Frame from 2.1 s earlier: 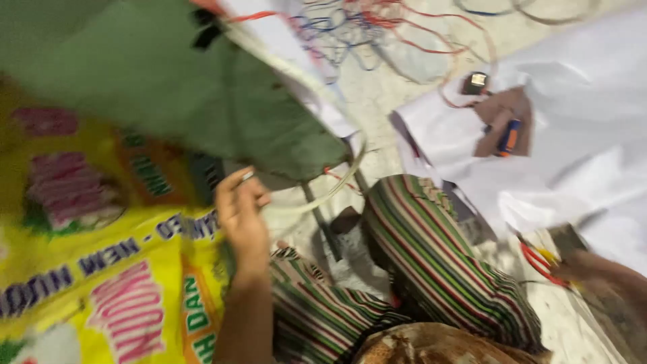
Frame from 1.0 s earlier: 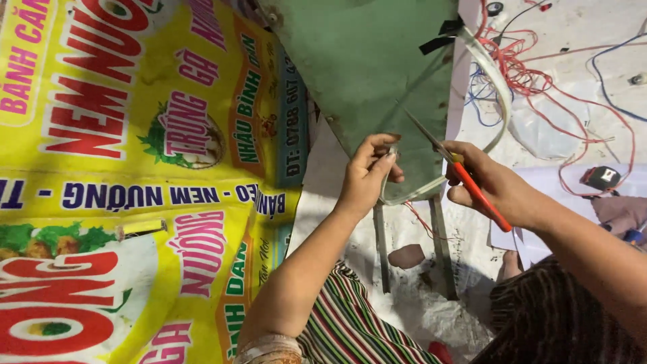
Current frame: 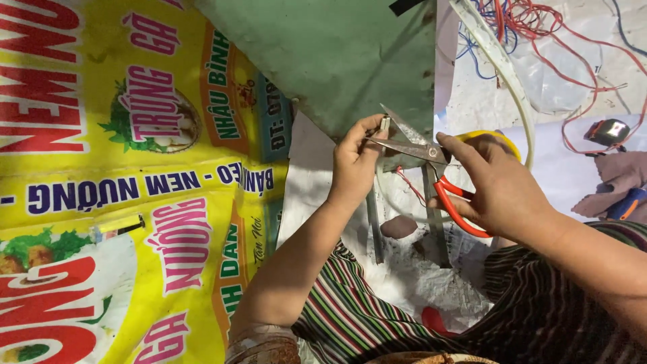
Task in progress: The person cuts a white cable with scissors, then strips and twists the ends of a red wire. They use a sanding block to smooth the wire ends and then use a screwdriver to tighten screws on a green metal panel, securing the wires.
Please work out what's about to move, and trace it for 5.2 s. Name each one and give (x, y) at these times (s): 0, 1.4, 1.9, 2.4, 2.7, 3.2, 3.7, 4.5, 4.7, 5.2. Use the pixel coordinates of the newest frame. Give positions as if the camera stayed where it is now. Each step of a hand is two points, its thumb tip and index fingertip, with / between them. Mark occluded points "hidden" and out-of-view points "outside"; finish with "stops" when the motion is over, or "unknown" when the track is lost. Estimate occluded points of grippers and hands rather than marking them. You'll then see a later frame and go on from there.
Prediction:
scissors with red and yellow handles: (445, 162) (435, 162) (436, 162) (433, 161) (433, 158) (435, 153) (434, 152) (442, 155) (441, 156) (435, 153)
white cable: (528, 152) (458, 224) (463, 226) (470, 225) (470, 221) (452, 221) (464, 224) (490, 126) (468, 111) (464, 110)
left hand: (384, 137)/(385, 119) (379, 166)/(386, 150) (376, 163)/(384, 150) (376, 161)/(384, 150) (377, 156)/(380, 151) (371, 158)/(382, 142) (379, 156)/(388, 139) (385, 159)/(386, 139) (387, 157)/(381, 140) (388, 160)/(385, 142)
right hand: (443, 197)/(446, 137) (447, 180)/(427, 140) (445, 179)/(431, 140) (443, 180)/(431, 137) (444, 177)/(432, 136) (442, 189)/(434, 130) (441, 177)/(433, 131) (436, 191)/(438, 129) (439, 197)/(438, 130) (444, 186)/(438, 131)

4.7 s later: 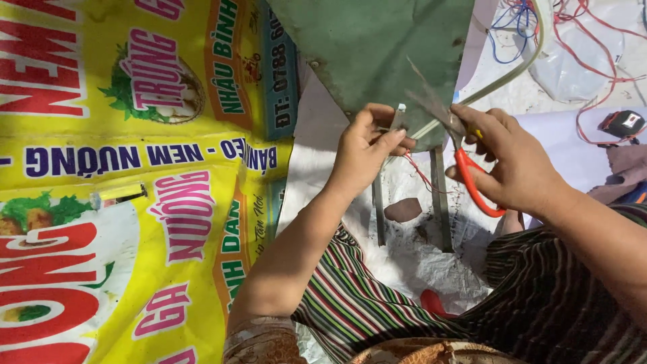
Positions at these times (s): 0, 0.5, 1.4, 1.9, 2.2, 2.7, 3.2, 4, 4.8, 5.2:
white cable: (490, 88) (487, 85) (512, 93) (510, 94) (522, 81) (517, 81) (519, 82) (520, 94) (505, 123) (508, 123)
left hand: (400, 135)/(395, 117) (402, 137)/(401, 119) (393, 144)/(403, 121) (394, 138)/(401, 121) (395, 135)/(401, 107) (395, 140)/(404, 117) (395, 139)/(405, 119) (396, 138)/(405, 115) (394, 134)/(409, 122) (396, 136)/(410, 126)
right hand: (452, 177)/(456, 108) (457, 167)/(456, 109) (460, 160)/(452, 114) (452, 162)/(455, 106) (456, 155)/(461, 96) (464, 155)/(456, 100) (463, 154)/(457, 102) (465, 158)/(456, 106) (469, 144)/(461, 100) (468, 145)/(460, 99)

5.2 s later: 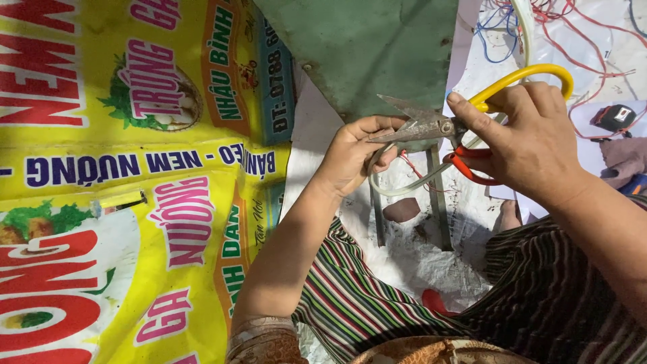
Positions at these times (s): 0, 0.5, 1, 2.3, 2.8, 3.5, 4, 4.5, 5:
scissors with red and yellow handles: (455, 128) (454, 131) (465, 115) (462, 127) (460, 130) (461, 126) (459, 128) stops
white cable: (497, 119) (500, 124) (505, 72) (494, 78) (495, 79) (491, 77) (496, 76) (496, 84) (490, 87)
left hand: (389, 135)/(403, 125) (383, 136)/(396, 129) (383, 140)/(381, 114) (382, 136)/(385, 121) (380, 137)/(385, 122) (378, 135)/(380, 122) (379, 135)/(384, 121) (375, 135)/(384, 121) (384, 134)/(388, 125)
right hand: (461, 142)/(450, 98) (462, 139)/(447, 101) (476, 131)/(463, 91) (465, 155)/(458, 96) (467, 158)/(454, 100) (454, 165)/(455, 95) (462, 156)/(453, 98) (460, 156)/(454, 104) (462, 158)/(454, 105)

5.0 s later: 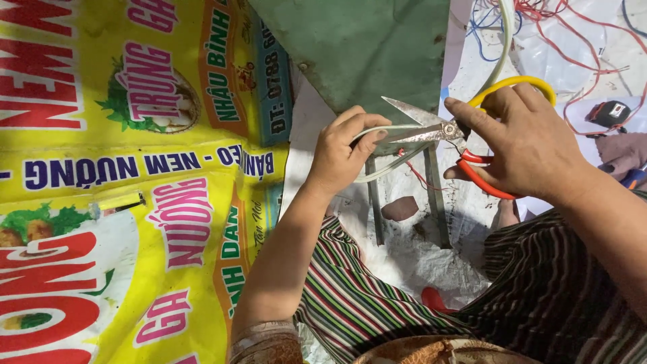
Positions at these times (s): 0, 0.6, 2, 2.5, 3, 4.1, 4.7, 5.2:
white cable: (487, 86) (489, 92) (479, 122) (437, 131) (387, 132) (512, 85) (505, 99) (501, 100)
left hand: (382, 134)/(386, 125) (381, 134)/(385, 124) (387, 127)/(396, 108) (362, 140)/(370, 128) (355, 132)/(360, 135) (385, 133)/(379, 140) (398, 119)/(384, 137) (399, 130)/(388, 139)

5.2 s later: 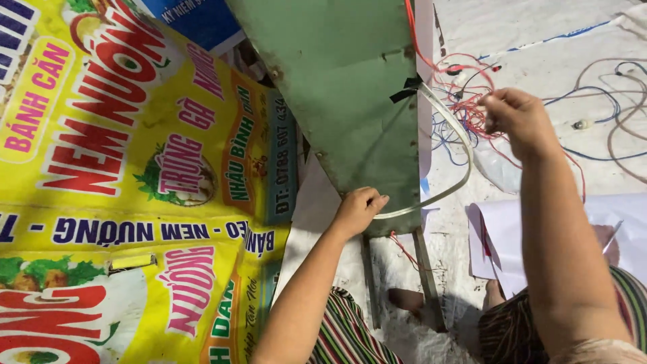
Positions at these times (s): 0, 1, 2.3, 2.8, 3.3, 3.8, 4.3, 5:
white cable: (461, 182) (464, 158) stops
twisted red wire: (417, 49) (332, 146) (332, 159) (335, 157) (340, 149) (342, 148) (349, 150) (398, 158)
left hand: (385, 200)/(377, 208) (369, 174)/(383, 183) (385, 189)/(382, 195) (388, 187)/(388, 190) (384, 184)/(385, 189) (389, 187)/(386, 195) (388, 190)/(383, 193) (398, 197)/(392, 196)
right hand: (487, 102)/(482, 104) (391, 219)/(397, 214) (402, 210)/(399, 199) (397, 207)/(399, 195) (401, 198)/(397, 199) (396, 197)/(398, 196) (392, 203)/(392, 200) (395, 190)/(403, 198)

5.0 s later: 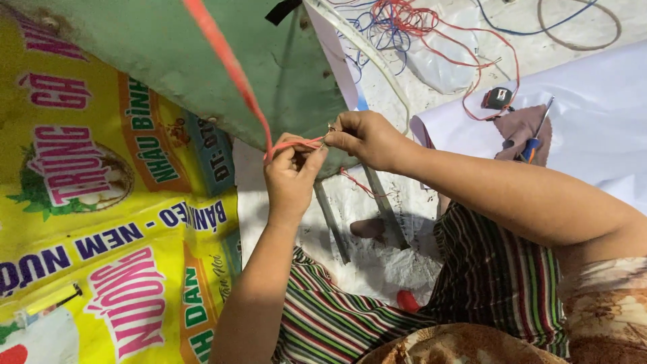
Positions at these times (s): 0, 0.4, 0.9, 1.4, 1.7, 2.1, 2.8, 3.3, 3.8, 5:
twisted red wire: (265, 126) (223, 132) (213, 133) (232, 101) (236, 126) (235, 128) (247, 138) (237, 138) (233, 138) (232, 153)
left hand: (327, 150)/(321, 150) (290, 127)/(283, 135) (291, 140)/(292, 137) (308, 136)/(307, 139) (308, 135)/(307, 139) (312, 136)/(313, 136) (310, 134)/(310, 130) (302, 137)/(303, 131) (313, 144)/(315, 138) (309, 142)/(314, 142)
right hand: (324, 140)/(336, 146) (328, 137)/(339, 147) (345, 131)/(334, 106) (321, 141)/(329, 142) (320, 126)/(331, 135) (325, 145)/(323, 142) (321, 150)/(324, 145) (329, 142)/(324, 133) (329, 130)/(337, 132) (325, 137)/(334, 147)

